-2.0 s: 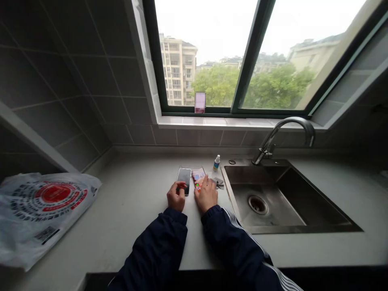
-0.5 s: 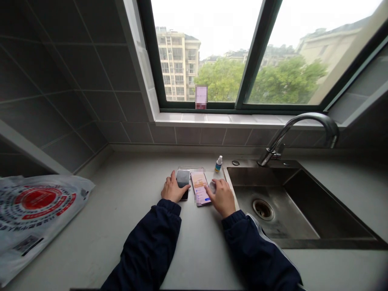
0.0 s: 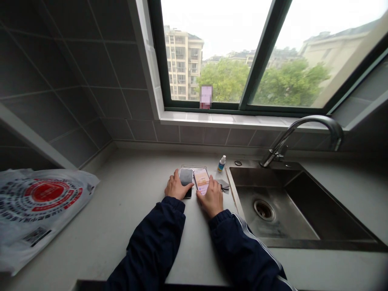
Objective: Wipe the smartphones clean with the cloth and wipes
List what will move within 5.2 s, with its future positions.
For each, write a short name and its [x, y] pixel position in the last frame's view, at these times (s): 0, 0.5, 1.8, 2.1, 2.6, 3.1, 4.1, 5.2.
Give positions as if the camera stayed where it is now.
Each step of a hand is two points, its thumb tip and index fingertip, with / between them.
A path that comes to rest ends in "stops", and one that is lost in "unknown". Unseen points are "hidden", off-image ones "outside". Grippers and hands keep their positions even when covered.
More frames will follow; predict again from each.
lilac smartphone with black screen: [186, 182] [186, 182] [202, 196] [203, 195] [206, 200] [205, 200] stops
light gray cleaning cloth: [224, 186] [220, 186] [209, 187] [200, 193] [210, 181] [207, 185] [200, 196] [195, 198]
left hand: [192, 183]/[177, 169] [192, 183]/[180, 174] [194, 183]/[203, 180] [194, 182]/[203, 179] [200, 186]/[207, 179] [199, 185]/[206, 178] [199, 184]/[205, 184] [197, 182]/[207, 183]
right hand: [200, 190]/[211, 176] [218, 187]/[220, 181] [207, 196]/[204, 185] [198, 211]/[195, 192] [207, 195]/[206, 179] [209, 194]/[206, 181] [203, 206]/[197, 190] [202, 206]/[197, 190]

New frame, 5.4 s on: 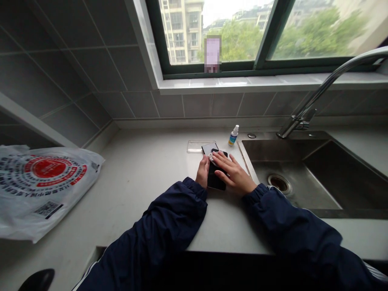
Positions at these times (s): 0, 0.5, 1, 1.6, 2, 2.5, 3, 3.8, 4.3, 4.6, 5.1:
lilac smartphone with black screen: [217, 171] [208, 161] [216, 169] [210, 161] [214, 166] [213, 164] [213, 166] stops
light gray cleaning cloth: [213, 156] [204, 174] [215, 156] [208, 167] [219, 153] [210, 163] [215, 158] [211, 166] [211, 167] [218, 161] [221, 159]
left hand: [206, 153]/[219, 152] [192, 150]/[210, 147] [202, 152]/[219, 150] [194, 149]/[212, 146] [203, 151]/[217, 147] [200, 150]/[214, 148] [200, 150]/[216, 147] [201, 151]/[217, 149] [202, 151]/[217, 149] [203, 151]/[219, 149] [216, 162]/[219, 150]
right hand: [217, 172]/[211, 156] [213, 190]/[203, 177] [216, 173]/[213, 153] [214, 180]/[205, 166] [218, 169]/[220, 148] [212, 182]/[207, 161] [217, 173]/[213, 155] [215, 178]/[208, 168] [215, 179]/[208, 169] [221, 166]/[217, 155] [226, 160]/[232, 152]

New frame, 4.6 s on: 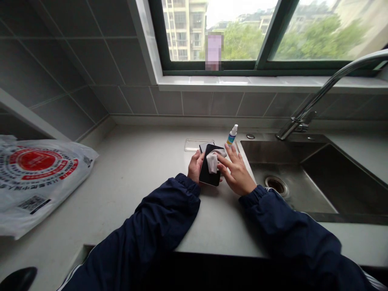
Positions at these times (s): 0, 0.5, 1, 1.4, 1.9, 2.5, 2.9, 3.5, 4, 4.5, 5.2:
lilac smartphone with black screen: [211, 166] [212, 166] [212, 165] [212, 166] [214, 170] [213, 169] [212, 169] [216, 173] [212, 167] stops
light gray cleaning cloth: [215, 160] [218, 158] [224, 159] [241, 162] [223, 154] [213, 154] [212, 156] [218, 152] [208, 159] [207, 170] [208, 173]
left hand: [200, 150]/[216, 148] [212, 161]/[216, 149] [213, 161]/[217, 151] [211, 158]/[217, 152] [207, 154]/[220, 154] [202, 151]/[217, 149] [202, 150]/[217, 148] [209, 155]/[221, 154] [199, 149]/[216, 150] [196, 149]/[220, 152] [203, 150]/[218, 152]
right hand: [218, 166]/[214, 155] [223, 159]/[229, 152] [234, 151]/[238, 157] [251, 145]/[253, 153] [220, 170]/[223, 171] [216, 169]/[213, 155] [213, 175]/[209, 159] [216, 168]/[218, 148] [209, 186]/[201, 170] [209, 184]/[205, 185] [210, 179]/[202, 164]

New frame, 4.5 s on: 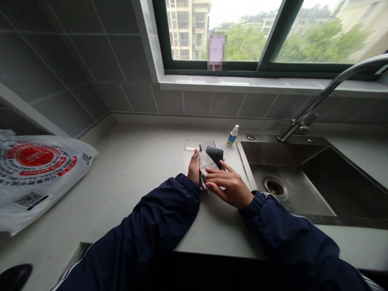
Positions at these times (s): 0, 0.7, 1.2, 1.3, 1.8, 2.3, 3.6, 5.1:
left hand: [197, 148]/[220, 152] [203, 150]/[218, 152] [203, 150]/[216, 150] [202, 149]/[217, 150] [201, 149]/[219, 151] [209, 164]/[213, 154] [196, 151]/[215, 147] [198, 149]/[220, 152]
right hand: [209, 184]/[205, 185] [210, 179]/[202, 164] [217, 177]/[206, 161] [216, 178]/[203, 165] [211, 185]/[202, 182] [217, 171]/[212, 168] [209, 180]/[208, 158] [204, 185]/[204, 160]

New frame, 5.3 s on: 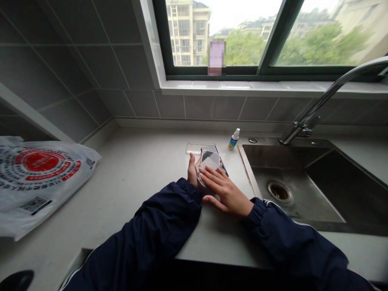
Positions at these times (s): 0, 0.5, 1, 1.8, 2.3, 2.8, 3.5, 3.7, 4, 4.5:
lilac smartphone with black screen: [209, 170] [204, 167] [203, 167] [215, 175] [212, 175] [213, 176] [211, 169] stops
light gray cleaning cloth: [210, 171] [204, 175] [206, 173] [216, 171] [218, 168] [218, 169] [209, 172] stops
left hand: [191, 152]/[214, 154] [185, 151]/[208, 151] [184, 152]/[210, 153] [202, 158]/[219, 153] [200, 154]/[220, 153] [201, 153]/[219, 153] [198, 153]/[219, 155] [198, 153]/[222, 159] [198, 153]/[223, 160] [195, 152]/[216, 151]
right hand: [203, 198]/[197, 174] [206, 192]/[198, 178] [208, 191]/[201, 178] [212, 179]/[214, 156] [219, 171]/[220, 154] [219, 170]/[219, 154] [207, 192]/[199, 172] [206, 195]/[197, 176] [205, 197]/[197, 176] [214, 186]/[203, 170]

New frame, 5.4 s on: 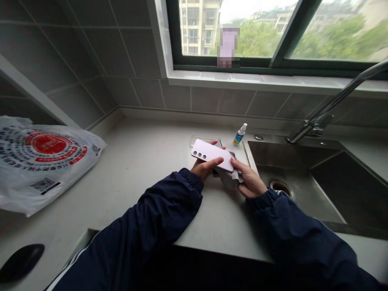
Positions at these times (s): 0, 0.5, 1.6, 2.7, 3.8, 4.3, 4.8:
lilac smartphone with black screen: [213, 155] [210, 152] [212, 159] [214, 160] [214, 162] [213, 161] [215, 166]
light gray cleaning cloth: [229, 176] [235, 169] [213, 165] [214, 167] [215, 166] [211, 172] [218, 162]
left hand: [222, 159]/[217, 142] [209, 148]/[215, 146] [198, 142]/[223, 147] [202, 146]/[228, 157] [205, 147]/[226, 150] [201, 147]/[227, 155] [207, 148]/[225, 149]
right hand: [229, 160]/[224, 155] [236, 157]/[228, 154] [211, 187]/[206, 163] [214, 187]/[204, 170] [216, 177]/[211, 161] [212, 188]/[204, 175] [218, 173]/[216, 154]

